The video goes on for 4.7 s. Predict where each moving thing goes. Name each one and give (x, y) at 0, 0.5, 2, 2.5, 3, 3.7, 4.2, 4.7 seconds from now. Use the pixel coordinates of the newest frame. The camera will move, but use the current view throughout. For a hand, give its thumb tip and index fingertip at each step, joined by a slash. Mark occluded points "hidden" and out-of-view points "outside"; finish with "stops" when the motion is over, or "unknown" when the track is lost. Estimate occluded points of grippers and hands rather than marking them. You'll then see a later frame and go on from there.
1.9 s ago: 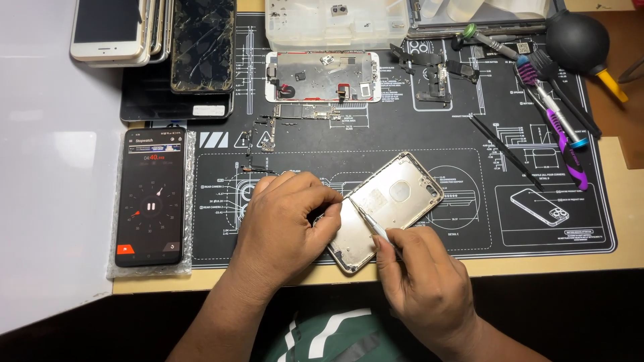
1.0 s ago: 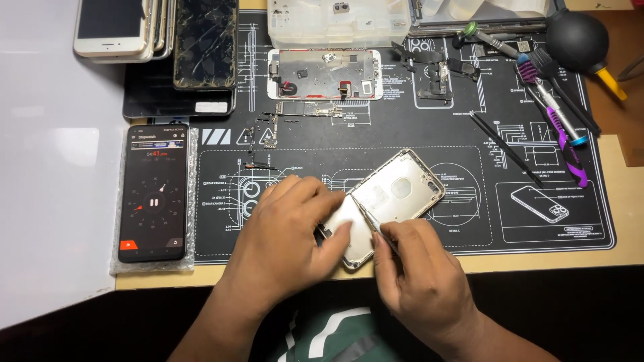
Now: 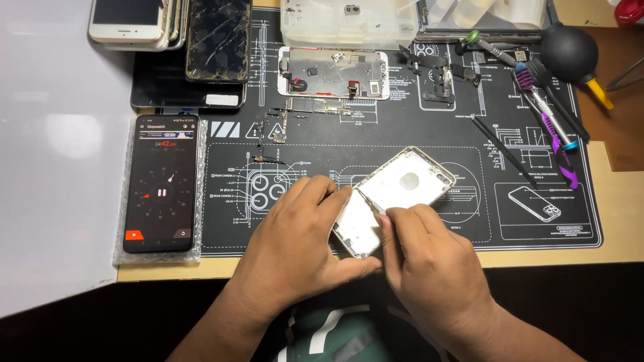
silver screwdriver with red cap: (380, 212) (379, 212) (377, 212) (373, 203) (482, 204) (479, 179) (477, 176) (464, 150)
left hand: (384, 264)/(350, 198) (383, 262)/(350, 200) (371, 257)/(349, 192) (371, 259)/(349, 193) (381, 248)/(349, 185) (371, 243)/(330, 147) (377, 251)/(348, 153) (353, 251)/(358, 169)
right hand: (388, 220)/(392, 230) (385, 221)/(391, 233) (381, 217)/(393, 239) (380, 212)/(389, 228) (464, 195)/(467, 182) (473, 179)/(479, 161) (476, 184)/(481, 161) (473, 162)/(469, 152)

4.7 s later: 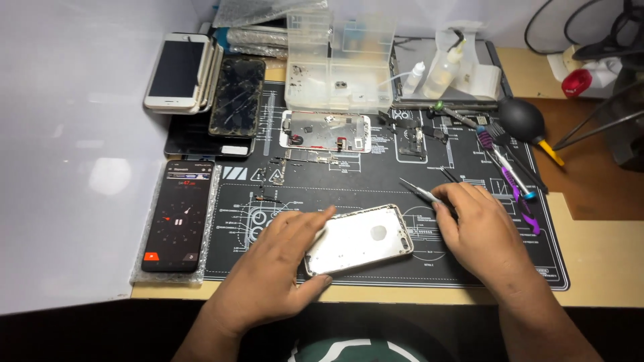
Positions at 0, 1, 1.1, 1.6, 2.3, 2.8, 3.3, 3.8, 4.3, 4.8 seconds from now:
silver phone rear housing: (358, 241) (339, 244) (336, 242) (331, 242) (346, 240) (350, 236) stops
thin black flex cable: (262, 196) (262, 196) (262, 196) (254, 195) (285, 185) (366, 214) (381, 234) (374, 229) stops
left hand: (328, 278)/(333, 209) (324, 275)/(320, 221) (322, 273)/(320, 222) (320, 272)/(318, 223) (330, 288)/(322, 220) (331, 268)/(316, 203) stops
right hand: (438, 207)/(436, 199) (279, 155)/(277, 149) (276, 156)/(279, 151) (270, 153)/(279, 152) (324, 171)/(324, 165) (389, 211)/(399, 211) (401, 222)/(414, 222) (375, 210)/(385, 210) (409, 203)/(406, 193) (404, 241)/(395, 233)

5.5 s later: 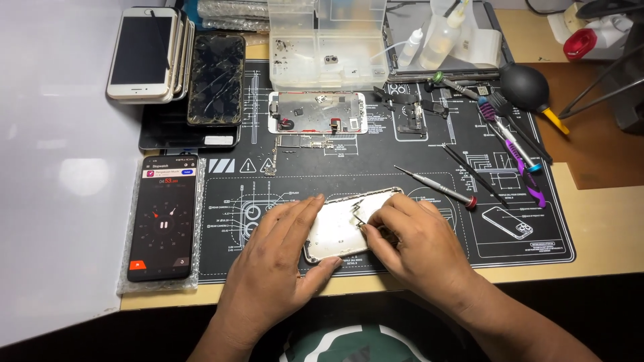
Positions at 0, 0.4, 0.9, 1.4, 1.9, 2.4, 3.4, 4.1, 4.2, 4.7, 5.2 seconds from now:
silver phone rear housing: (354, 225) (355, 227) (355, 224) (355, 226) (359, 226) (355, 226) (358, 226) (372, 223) stops
thin black flex cable: (360, 216) (385, 216) (378, 218) (383, 220) (391, 221) (381, 206) (379, 194) (393, 197) stops
left hand: (340, 259)/(319, 196) (339, 260)/(320, 196) (340, 259)/(320, 197) (340, 261)/(321, 197) (338, 260)/(322, 197) (339, 262)/(320, 198) (357, 228)/(344, 185) (374, 196)/(367, 197) (375, 195)/(368, 194) (375, 193)/(369, 192) (372, 196)/(367, 200)
right hand: (367, 228)/(376, 229) (389, 225)/(392, 226) (387, 235)/(382, 217) (399, 233)/(387, 231) (420, 212)/(423, 202) (388, 213)/(399, 223) (393, 202)/(409, 217) (401, 215)/(398, 210) (400, 211)/(397, 206) (401, 207)/(393, 200) (404, 206)/(394, 196)

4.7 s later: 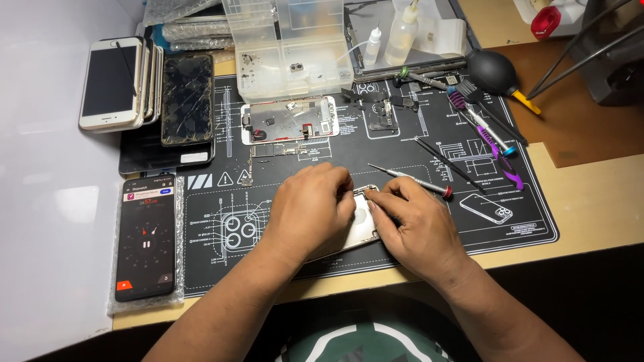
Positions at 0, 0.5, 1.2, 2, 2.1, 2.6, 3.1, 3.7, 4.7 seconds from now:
thin black flex cable: (363, 193) (363, 193) (360, 192) (359, 192) (359, 193) (357, 193) (355, 193) (355, 192) (371, 204)
left hand: (349, 193)/(344, 193) (346, 197)/(341, 200) (346, 197)/(341, 196) (347, 197)/(341, 198) (346, 198)/(338, 200) (347, 193)/(339, 198) (342, 195)/(341, 197) (347, 195)/(335, 202) (360, 188)/(354, 190)
right hand: (373, 204)/(366, 198) (376, 204)/(367, 194) (376, 205)/(365, 198) (374, 205)/(365, 197) (375, 205)/(365, 197) (375, 211)/(364, 196) (377, 210)/(365, 195) (370, 215)/(363, 189) (385, 210)/(369, 196)

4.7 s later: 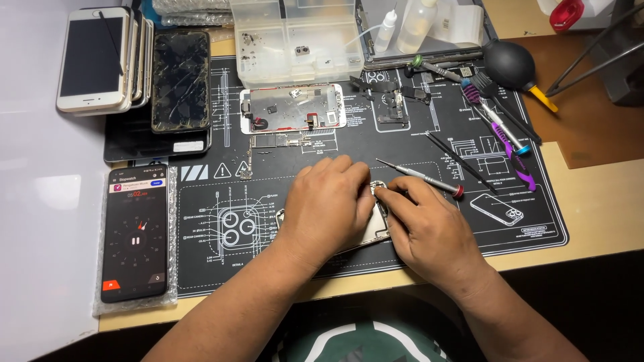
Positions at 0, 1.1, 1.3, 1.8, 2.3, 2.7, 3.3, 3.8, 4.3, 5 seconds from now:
silver phone rear housing: (357, 221) (357, 238) (357, 239) (352, 238) (350, 239) (349, 239) (348, 238) (349, 237) (355, 233) (356, 235)
thin black flex cable: (378, 202) (376, 203) (375, 202) (366, 194) stops
left hand: (367, 185)/(361, 186) (362, 190)/(354, 196) (361, 193)/(354, 196) (346, 193)/(354, 180) (347, 198)/(355, 184) (346, 198)/(353, 185) (345, 200)/(348, 193) (350, 203)/(351, 196) (334, 230)/(351, 201) (341, 227)/(354, 203)
right hand: (393, 208)/(376, 194) (387, 200)/(378, 188) (385, 203)/(373, 194) (382, 208)/(369, 197) (379, 211)/(367, 197) (374, 216)/(366, 196) (376, 215)/(366, 196) (379, 213)/(368, 197) stops

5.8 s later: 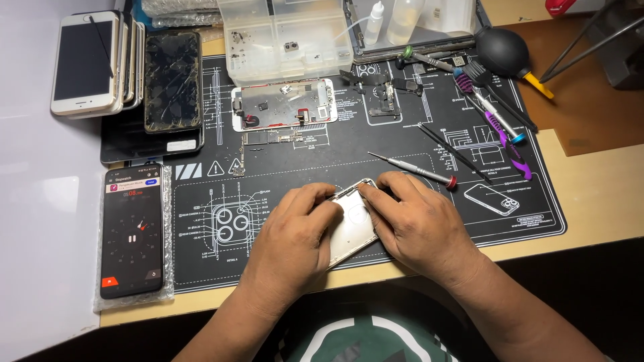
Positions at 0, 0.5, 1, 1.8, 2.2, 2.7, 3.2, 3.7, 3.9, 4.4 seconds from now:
thin black flex cable: (352, 190) (350, 190) (359, 193) (375, 207) (377, 205) (372, 209) (370, 209) (365, 200) (363, 199) (358, 198)
black tweezers: (454, 152) (454, 152) (454, 152) (454, 152) (454, 152) (454, 152) (454, 152) (446, 147) (442, 146) (478, 163)
left hand: (329, 219)/(334, 217) (326, 221)/(342, 200) (344, 202)/(346, 184) (353, 187)/(348, 186) (352, 188)/(347, 190) (346, 193)/(344, 192) (346, 191)/(341, 196) (339, 185)/(335, 190) (336, 183)/(333, 186) (314, 174)/(325, 172)
right hand: (371, 205)/(362, 187) (371, 206)/(362, 188) (376, 206)/(361, 188) (388, 194)/(374, 187) (392, 195)/(384, 187) (384, 191)/(377, 186) (434, 195)/(429, 180) (452, 144)/(451, 139) (444, 149)/(451, 151) (485, 153)/(474, 140)

